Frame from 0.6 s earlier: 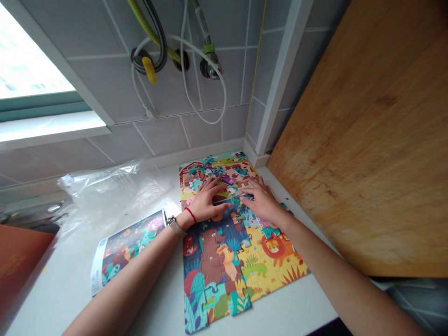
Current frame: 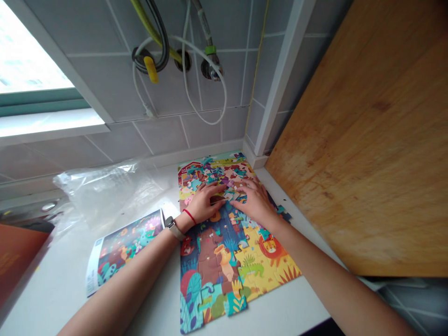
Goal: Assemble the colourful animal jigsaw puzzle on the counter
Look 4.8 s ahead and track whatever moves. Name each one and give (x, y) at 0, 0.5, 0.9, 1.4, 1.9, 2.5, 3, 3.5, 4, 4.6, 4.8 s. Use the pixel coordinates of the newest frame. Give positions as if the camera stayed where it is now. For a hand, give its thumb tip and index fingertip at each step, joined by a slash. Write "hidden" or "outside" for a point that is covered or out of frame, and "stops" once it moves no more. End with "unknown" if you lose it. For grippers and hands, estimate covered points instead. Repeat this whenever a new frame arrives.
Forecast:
white and teal jigsaw piece: (231, 195) (231, 195) (230, 196) (233, 195) (237, 194) (232, 198) (236, 206) (247, 258) (252, 261) stops
left hand: (224, 201)/(228, 187) (224, 201)/(228, 188) (223, 200)/(226, 188) (239, 217)/(243, 192) (236, 216)/(240, 192) (224, 199)/(226, 185) (228, 203)/(232, 198) (225, 201)/(231, 200) (223, 199)/(230, 198) outside/(181, 279) outside/(181, 293)
right hand: (232, 201)/(234, 191) (235, 202)/(232, 190) (235, 196)/(232, 188) (240, 190)/(237, 184) (237, 190)/(236, 186) (235, 196)/(242, 192) (235, 197)/(239, 200) (247, 253)/(252, 246) (235, 241)/(246, 238) (261, 211)/(250, 193) (263, 201)/(260, 192)

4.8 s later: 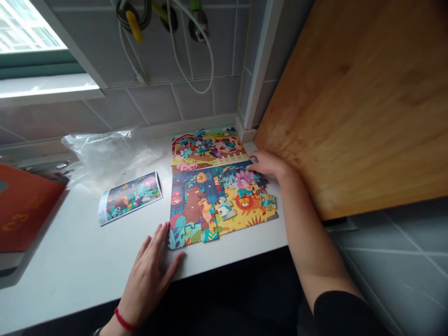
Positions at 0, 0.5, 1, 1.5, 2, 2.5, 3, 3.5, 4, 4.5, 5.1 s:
navy and teal jigsaw piece: hidden hidden hidden hidden (264, 179) (257, 175) (256, 178) (249, 180) (245, 191) stops
left hand: (180, 253)/(169, 224) (183, 247)/(176, 224) (182, 247)/(175, 227) (182, 249)/(178, 229) (212, 242)/(216, 222) (232, 203)/(236, 195) (231, 202)/(237, 198) (229, 197)/(234, 197) (233, 213)/(242, 201) (234, 213)/(242, 200) (233, 209)/(237, 203)
right hand: (247, 169)/(246, 162) (246, 160)/(249, 161) (247, 157)/(249, 159) (247, 167)/(251, 165) (252, 179)/(255, 174) (250, 171)/(250, 172) (259, 175)/(257, 177) (250, 176)/(253, 179) (254, 195)/(258, 201) (250, 205)/(248, 194) (254, 200)/(252, 189)

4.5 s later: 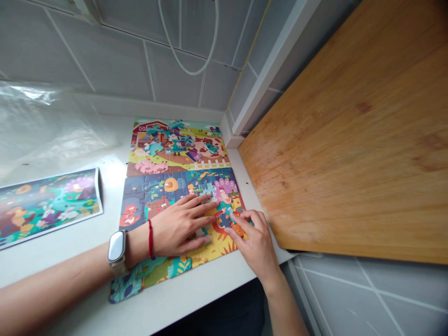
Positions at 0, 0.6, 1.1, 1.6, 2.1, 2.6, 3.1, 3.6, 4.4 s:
navy and teal jigsaw piece: (225, 217) (229, 216) (224, 202) (215, 197) (218, 197) (227, 205) (236, 201) stops
left hand: (208, 239)/(219, 222) (209, 236)/(214, 226) (208, 225)/(210, 225) (204, 218)/(205, 218) (204, 216)/(213, 203) (206, 236)/(220, 220) (207, 239)/(219, 222) stops
right hand: (228, 228)/(228, 214) (233, 222)/(233, 209) (227, 209)/(226, 200) (217, 198)/(216, 192) (221, 198)/(219, 194) (225, 217)/(227, 203) (235, 208)/(233, 197) (238, 207)/(235, 196) (237, 206)/(236, 193)

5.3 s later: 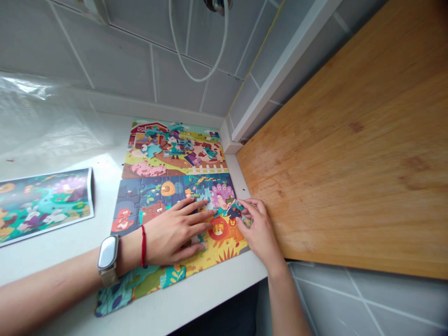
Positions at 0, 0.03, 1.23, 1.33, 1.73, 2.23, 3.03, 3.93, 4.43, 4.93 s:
navy and teal jigsaw piece: (234, 210) (234, 210) (208, 206) (205, 204) (204, 202) (204, 202) (204, 202) hidden hidden hidden
left hand: (203, 246)/(215, 228) (203, 246)/(215, 228) (196, 213)/(199, 213) (195, 211)/(201, 205) (198, 213)/(197, 211) (199, 215)/(200, 203) (199, 215)/(203, 206) (197, 216)/(201, 210) (197, 215)/(202, 203) (197, 215)/(202, 203)
right hand: (240, 217)/(236, 200) (240, 217)/(235, 200) (212, 212)/(210, 200) (207, 218)/(203, 200) (217, 216)/(210, 206) (208, 218)/(206, 200) (208, 219)/(204, 200) (208, 218)/(204, 199) (208, 218)/(205, 199) (222, 212)/(219, 195)

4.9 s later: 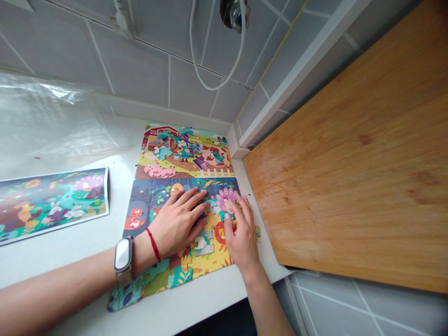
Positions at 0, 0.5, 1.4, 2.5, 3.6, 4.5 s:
yellow and teal patterned jigsaw piece: (258, 233) (256, 234) (254, 234) (242, 211) stops
left hand: (204, 218)/(210, 207) (204, 218)/(209, 207) (194, 263)/(204, 250) (207, 268)/(213, 261) (207, 248)/(210, 230) (206, 246)/(211, 235)
right hand: (229, 216)/(226, 199) (240, 214)/(232, 201) (257, 241)/(254, 218) (245, 202)/(238, 202) (252, 216)/(243, 207) (253, 219)/(243, 205)

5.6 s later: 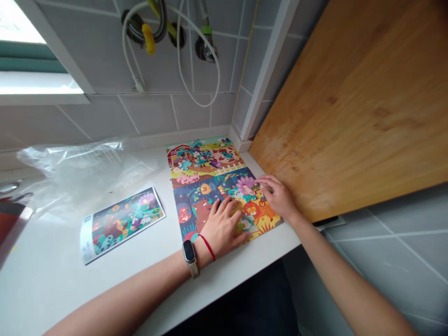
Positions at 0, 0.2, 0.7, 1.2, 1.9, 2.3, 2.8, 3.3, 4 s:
dark purple jigsaw piece: (226, 142) (226, 142) (226, 136) (229, 140) (234, 147) (255, 196) (258, 198) (266, 201) (266, 207)
right hand: (262, 185)/(254, 182) (241, 168)/(236, 163) (224, 139)/(220, 135) unknown

